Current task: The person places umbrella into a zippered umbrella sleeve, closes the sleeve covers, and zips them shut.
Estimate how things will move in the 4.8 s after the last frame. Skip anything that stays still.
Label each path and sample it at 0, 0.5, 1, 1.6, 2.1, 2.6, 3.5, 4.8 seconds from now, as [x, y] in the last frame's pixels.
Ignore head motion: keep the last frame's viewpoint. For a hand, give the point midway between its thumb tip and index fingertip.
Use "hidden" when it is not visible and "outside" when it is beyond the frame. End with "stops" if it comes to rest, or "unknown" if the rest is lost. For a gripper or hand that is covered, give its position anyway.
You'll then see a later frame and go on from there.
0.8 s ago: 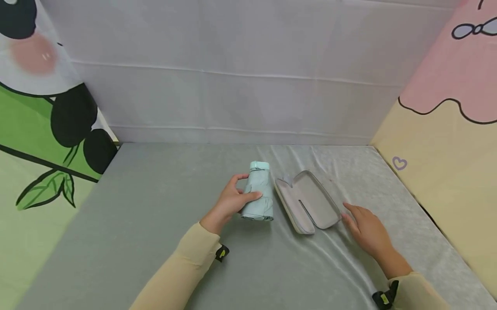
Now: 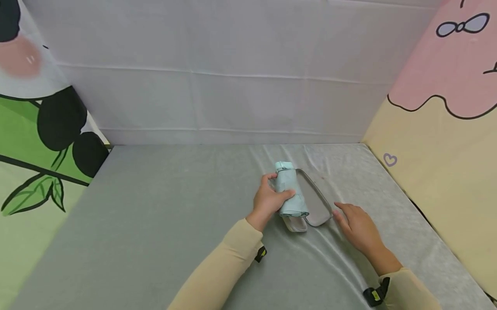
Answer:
light blue folded umbrella: [289, 189] [292, 191] [287, 200] [286, 205] [286, 205] [285, 207] [284, 207] [278, 212]
cream zippered umbrella case: [304, 200] [304, 200] [297, 201] [296, 202] [296, 202] [296, 203] [295, 202] [285, 204]
left hand: [278, 182] [281, 184] [276, 193] [273, 198] [271, 197] [271, 200] [271, 201] [261, 190]
right hand: [326, 208] [326, 207] [326, 207] [325, 207] [325, 207] [324, 207] [312, 208] [285, 214]

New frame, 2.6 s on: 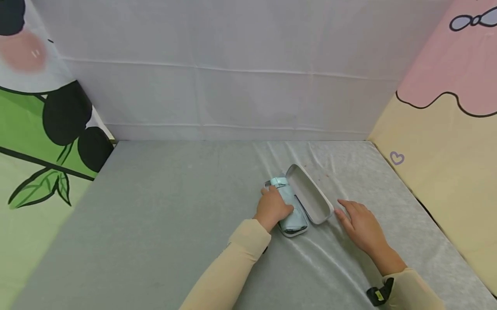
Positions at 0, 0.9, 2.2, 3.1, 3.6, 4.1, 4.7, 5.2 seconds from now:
cream zippered umbrella case: [300, 201] [299, 200] [288, 202] stops
left hand: [274, 198] [275, 199] [265, 187] [277, 195] [278, 199] [275, 211] stops
right hand: [329, 206] [316, 206] [289, 212] [278, 222] [282, 222] [288, 219] [294, 192] [291, 192]

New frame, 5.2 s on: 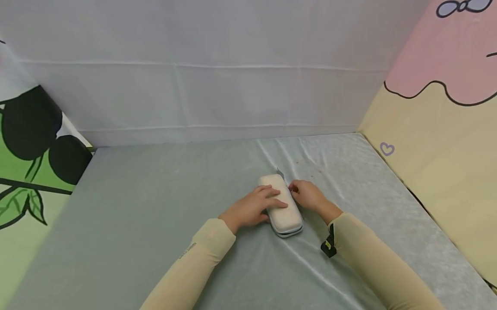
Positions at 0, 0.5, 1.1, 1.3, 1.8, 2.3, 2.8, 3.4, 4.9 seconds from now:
right hand: [283, 191] [285, 193] [286, 194] [286, 194] [287, 195] [286, 195] [287, 195] [288, 199] [290, 203]

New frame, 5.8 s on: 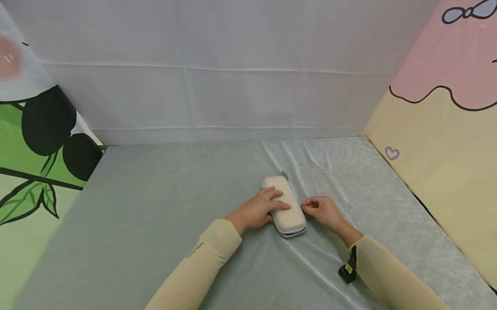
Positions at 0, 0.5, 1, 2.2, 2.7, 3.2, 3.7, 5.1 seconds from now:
right hand: [295, 207] [295, 210] [296, 211] [299, 216] [299, 218] [300, 220] [302, 222] [304, 225]

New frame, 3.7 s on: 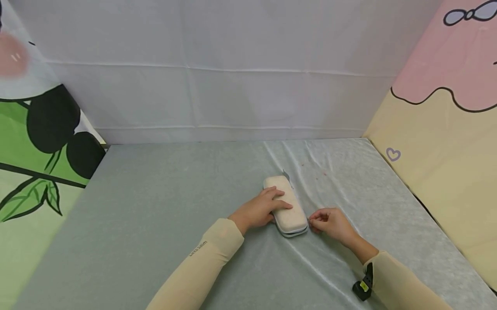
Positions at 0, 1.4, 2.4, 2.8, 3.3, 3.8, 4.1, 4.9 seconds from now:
right hand: [303, 221] [305, 225] [306, 225] [307, 224] [307, 226] [306, 233] stops

